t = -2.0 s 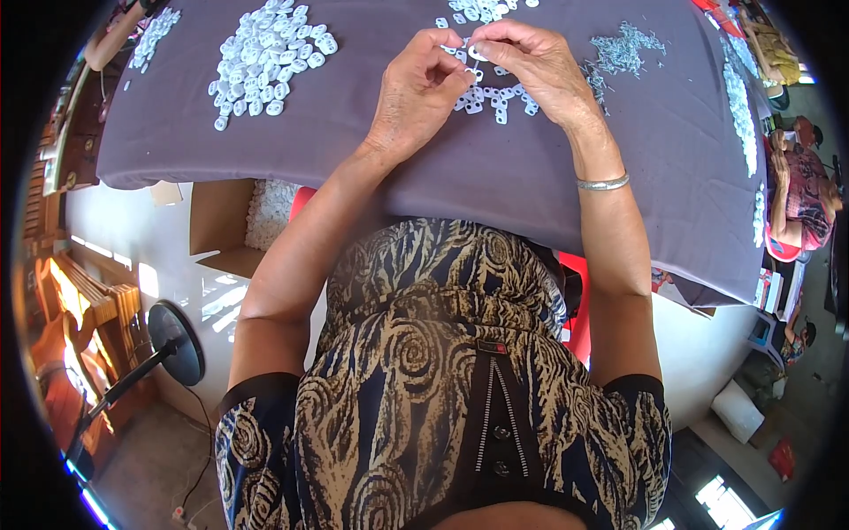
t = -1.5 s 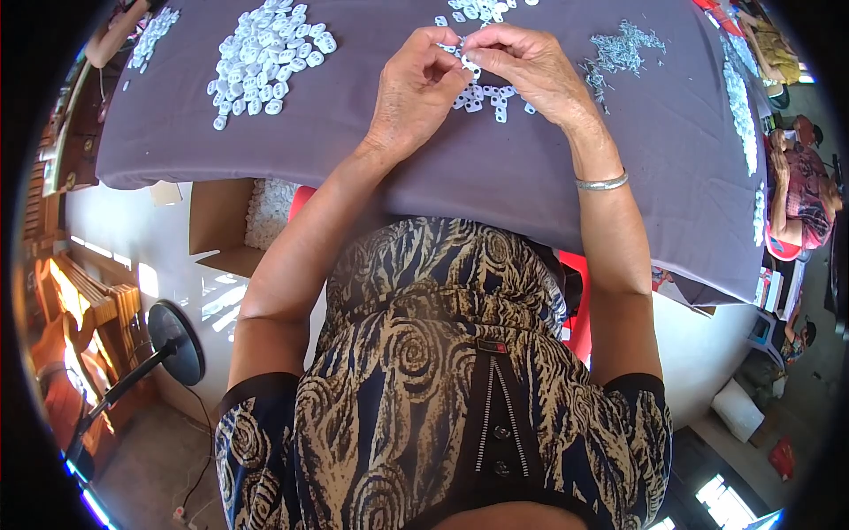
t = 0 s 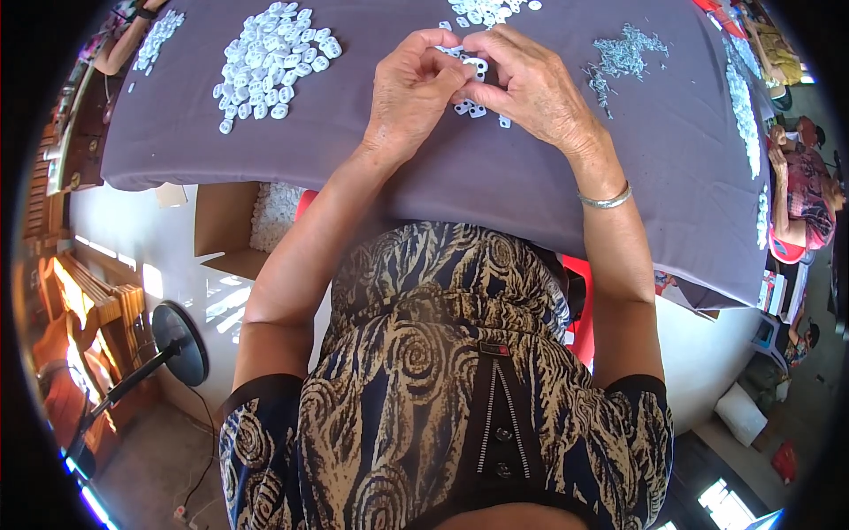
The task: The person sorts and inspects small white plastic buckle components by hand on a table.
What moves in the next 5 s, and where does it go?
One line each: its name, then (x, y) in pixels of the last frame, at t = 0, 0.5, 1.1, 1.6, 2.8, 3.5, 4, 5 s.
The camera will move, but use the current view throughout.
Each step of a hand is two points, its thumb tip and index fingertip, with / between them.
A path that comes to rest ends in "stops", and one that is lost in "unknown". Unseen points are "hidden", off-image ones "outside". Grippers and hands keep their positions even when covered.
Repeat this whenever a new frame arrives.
white plastic buckle base: hidden hidden hidden (424, 51) (427, 49) (471, 66) (471, 66) (462, 66)
left hand: (466, 66)/(462, 44) (458, 67)/(470, 49) (458, 57)/(464, 47) (302, 16)/(302, 10) (431, 54)/(445, 46) (471, 74)/(467, 43) (466, 70)/(465, 42) (459, 69)/(456, 46)
right hand: (470, 83)/(467, 47) (458, 84)/(478, 78) (455, 83)/(477, 68) (556, 25)/(558, 28) (520, 63)/(528, 63) (485, 64)/(480, 56) (485, 63)/(479, 46) (618, 82)/(623, 83)

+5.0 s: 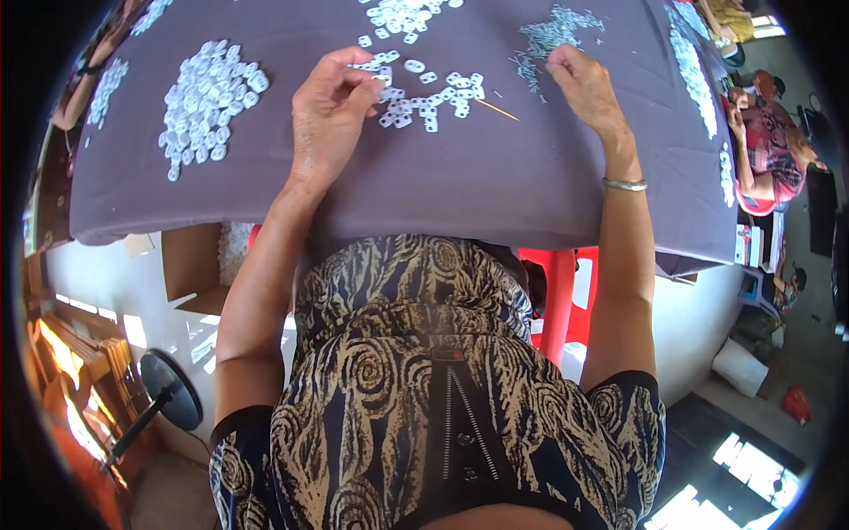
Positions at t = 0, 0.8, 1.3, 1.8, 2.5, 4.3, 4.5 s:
white plastic buckle base: (382, 79) (393, 85) (395, 86) (392, 88) (391, 84) hidden (403, 92)
white plastic buckle cover: (414, 65) (414, 65) (414, 65) (414, 65) (414, 65) (397, 69) (396, 70)
small metal pin: hidden (387, 69) (387, 77) (384, 77) hidden hidden (400, 83)
right hand: (550, 65)/(555, 64) (394, 64)/(388, 64) (391, 70)/(389, 73) (389, 76)/(396, 79) (413, 49)/(415, 53) (405, 61)/(398, 57) (404, 60)/(397, 55)

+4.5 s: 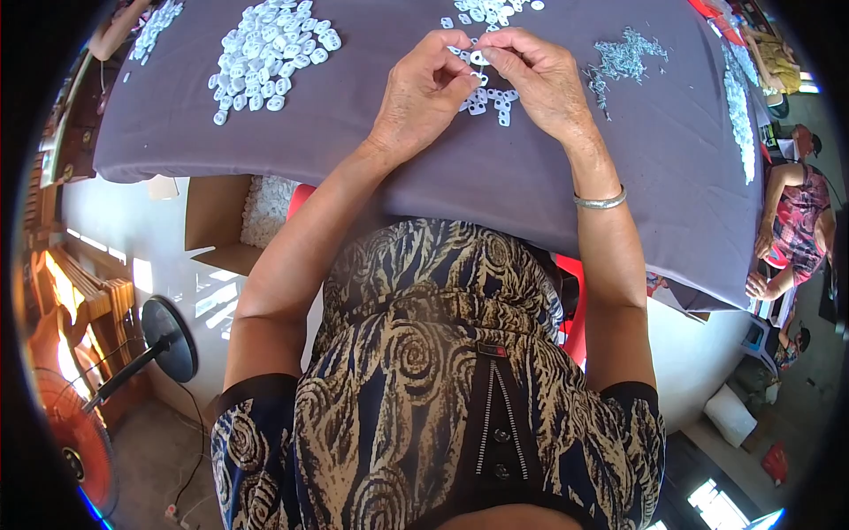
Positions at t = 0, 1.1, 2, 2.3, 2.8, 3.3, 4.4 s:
left hand: (473, 79)/(468, 50) (472, 75)/(467, 46) (478, 66)/(481, 52) (474, 69)/(480, 45) (469, 72)/(482, 48) (342, 21)/(348, 13) (414, 53)/(414, 43)
right hand: (489, 49)/(480, 43) (480, 77)/(477, 59) (476, 87)/(476, 58) (468, 89)/(479, 66) (460, 89)/(484, 88) (561, 40)/(566, 45) (568, 22)/(570, 20)

